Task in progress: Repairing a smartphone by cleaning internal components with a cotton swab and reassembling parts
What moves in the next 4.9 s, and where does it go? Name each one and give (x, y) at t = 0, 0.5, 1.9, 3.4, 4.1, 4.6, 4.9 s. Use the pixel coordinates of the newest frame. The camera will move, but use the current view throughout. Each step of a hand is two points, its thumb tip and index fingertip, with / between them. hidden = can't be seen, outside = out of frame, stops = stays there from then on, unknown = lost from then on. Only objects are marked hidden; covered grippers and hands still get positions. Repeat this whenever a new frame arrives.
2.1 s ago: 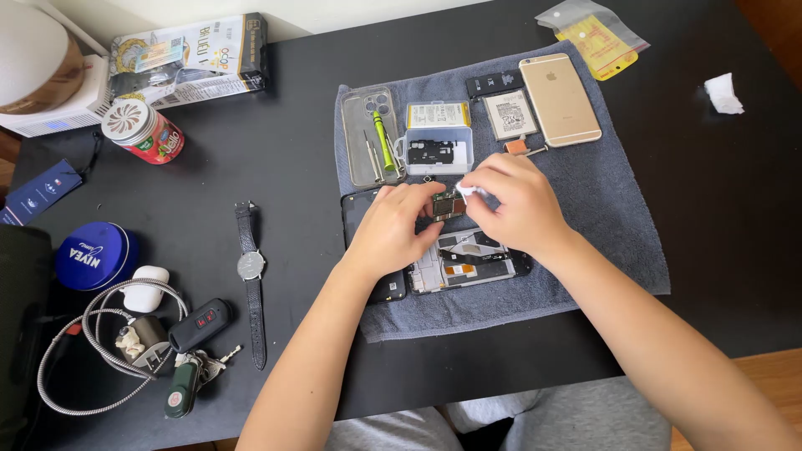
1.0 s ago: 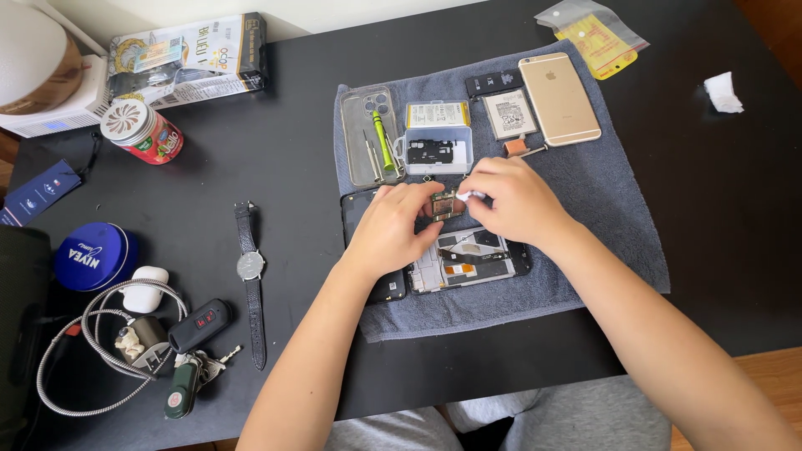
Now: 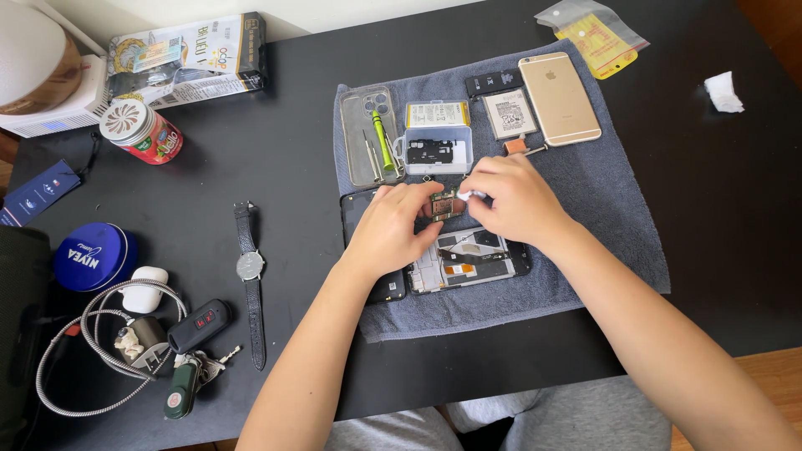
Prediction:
white cleaning wipe: (469, 195) (470, 191) (457, 216) (449, 210) (445, 213) (453, 205) (451, 201)
right hand: (472, 195)/(467, 198) (473, 192)/(466, 194) (466, 214)/(462, 219) (458, 207)/(452, 213) (454, 207)/(445, 213) (461, 201)/(450, 206) (461, 197)/(450, 201)

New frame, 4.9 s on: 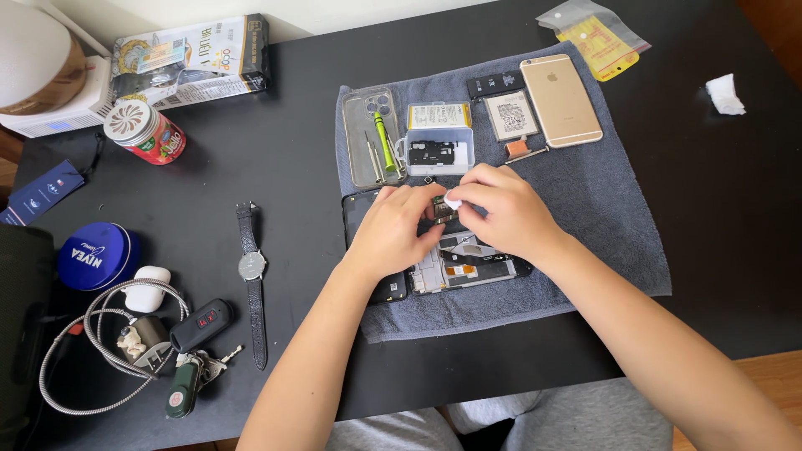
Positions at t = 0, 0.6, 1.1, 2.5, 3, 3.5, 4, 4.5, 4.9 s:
white cleaning wipe: (452, 202) (456, 202) (462, 197) (450, 208) (470, 192) (471, 193) (474, 192) (462, 209) (452, 220)
right hand: (462, 198)/(452, 202) (466, 198)/(457, 204) (471, 191)/(466, 200) (458, 203)/(449, 208) (478, 192)/(469, 194) (479, 194)/(471, 194) (478, 193)/(471, 195) (471, 208)/(466, 212) (462, 218)/(457, 223)

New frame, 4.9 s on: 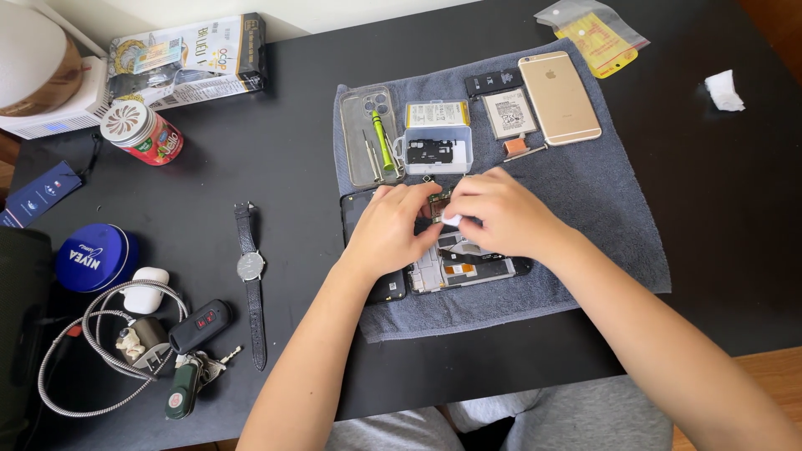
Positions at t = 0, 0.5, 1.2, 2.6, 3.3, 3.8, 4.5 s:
white cleaning wipe: (451, 219) (460, 212) (464, 205) (460, 209) stops
right hand: (461, 216)/(455, 222) (470, 209)/(466, 213) (472, 206)/(469, 207) (467, 211)/(465, 209) stops

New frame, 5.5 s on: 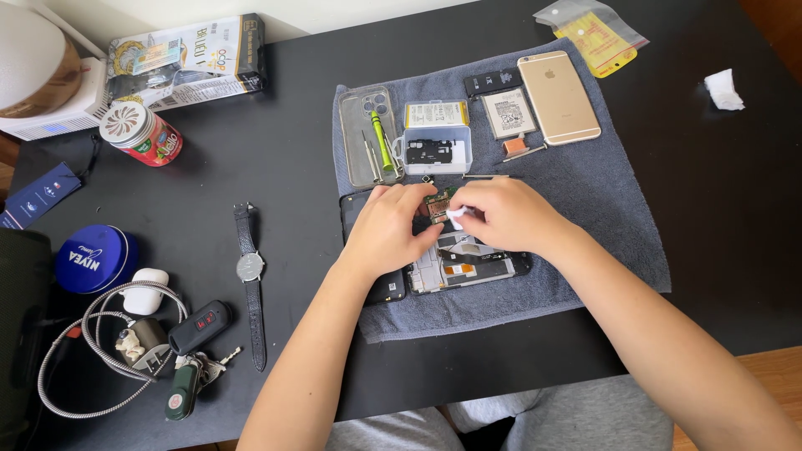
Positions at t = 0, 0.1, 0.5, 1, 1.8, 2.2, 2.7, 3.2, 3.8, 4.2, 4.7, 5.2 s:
white cleaning wipe: (456, 217) (459, 213) (458, 214) (482, 184) (480, 187) (478, 187) (478, 185) (452, 202) (448, 193) (444, 195) stops
left hand: (434, 229)/(435, 193) (434, 229)/(436, 192) (434, 231)/(437, 193) (435, 231)/(436, 193) (435, 230)/(435, 193) (441, 220)/(437, 204) (426, 203)/(426, 184) (432, 205)/(432, 183) (438, 219)/(428, 182) (436, 202)/(439, 201) (431, 193)/(437, 199) (429, 194)/(433, 200)
right hand: (461, 218)/(459, 216) (465, 209)/(463, 211) (462, 212)/(464, 216) (485, 180)/(482, 185) (485, 188)/(480, 186) (487, 186)/(477, 184) (491, 173)/(478, 181) (469, 199)/(465, 198) (460, 197)/(463, 198) (453, 199)/(447, 191) (456, 194)/(449, 197) (458, 195)/(455, 198)

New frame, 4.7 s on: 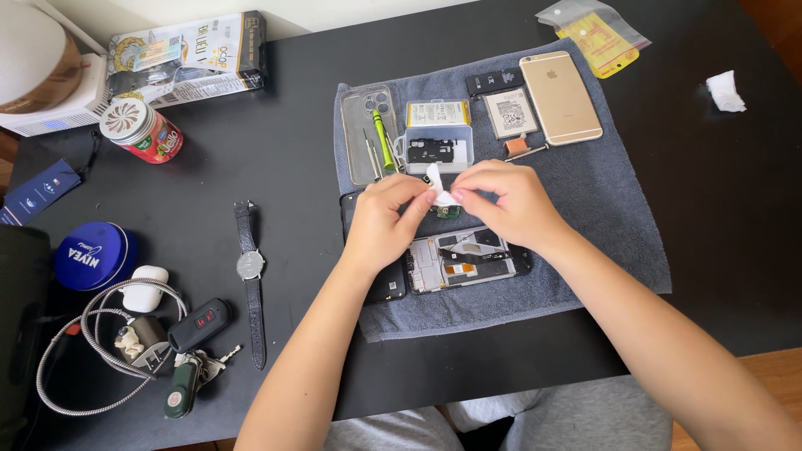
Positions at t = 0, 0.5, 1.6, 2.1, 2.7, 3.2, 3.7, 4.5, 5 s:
white cleaning wipe: (440, 189) (444, 191) (435, 198) (434, 200) (434, 204) (436, 213) (444, 215) (459, 187) (456, 198)
left hand: (432, 192)/(438, 198) (431, 193)/(435, 199) (417, 206)/(413, 202) (430, 220)/(430, 221) (420, 217)/(422, 197) (423, 219)/(425, 205) (431, 221)/(426, 216) (423, 219)/(428, 205) (426, 217)/(428, 214)
right hand: (457, 193)/(451, 196) (460, 194)/(457, 197) (463, 194)/(454, 183) (446, 228)/(441, 214) (447, 207)/(451, 210) (446, 210)/(441, 203) (448, 214)/(450, 214) (476, 176)/(469, 177) (464, 191)/(452, 167)

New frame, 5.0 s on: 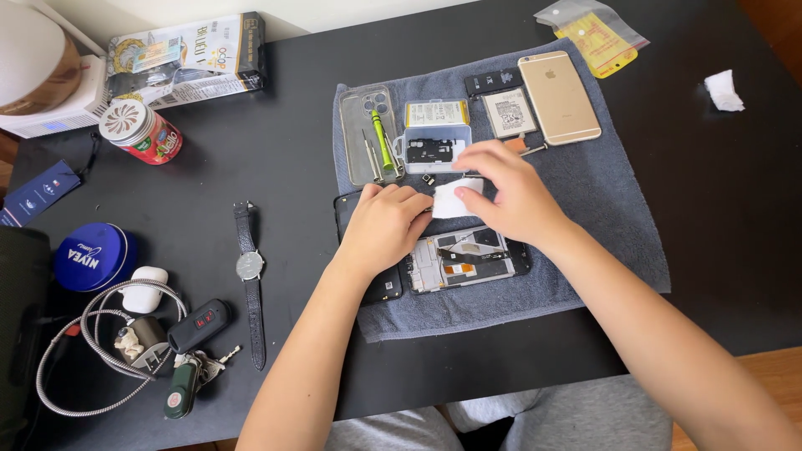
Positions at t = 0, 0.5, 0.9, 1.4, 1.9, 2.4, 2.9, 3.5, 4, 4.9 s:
small green phone circuit board: (434, 209) (440, 208) (443, 201) (441, 196) (444, 198) (445, 201) (438, 204) (443, 209) (448, 191) (439, 183)
white cleaning wipe: (455, 198) (459, 206) (458, 201) (461, 200) (464, 198) (468, 201) (474, 173) (457, 211) (473, 184) (473, 174)
left hand: (426, 217)/(427, 213) (431, 215)/(433, 210) (428, 207)/(432, 191) (427, 206)/(430, 200) (426, 202)/(431, 202) (426, 200)/(428, 206) (422, 202)/(420, 207) (435, 207)/(435, 202) (437, 210)/(433, 205) (418, 191)/(419, 198)
right hand: (464, 190)/(451, 167) (457, 210)/(454, 208) (463, 207)/(454, 194) (462, 205)/(456, 193) (461, 205)/(454, 190) (465, 202)/(457, 190) (480, 166)/(475, 154) (457, 209)/(443, 196) (470, 182)/(470, 162) (478, 169)/(480, 157)

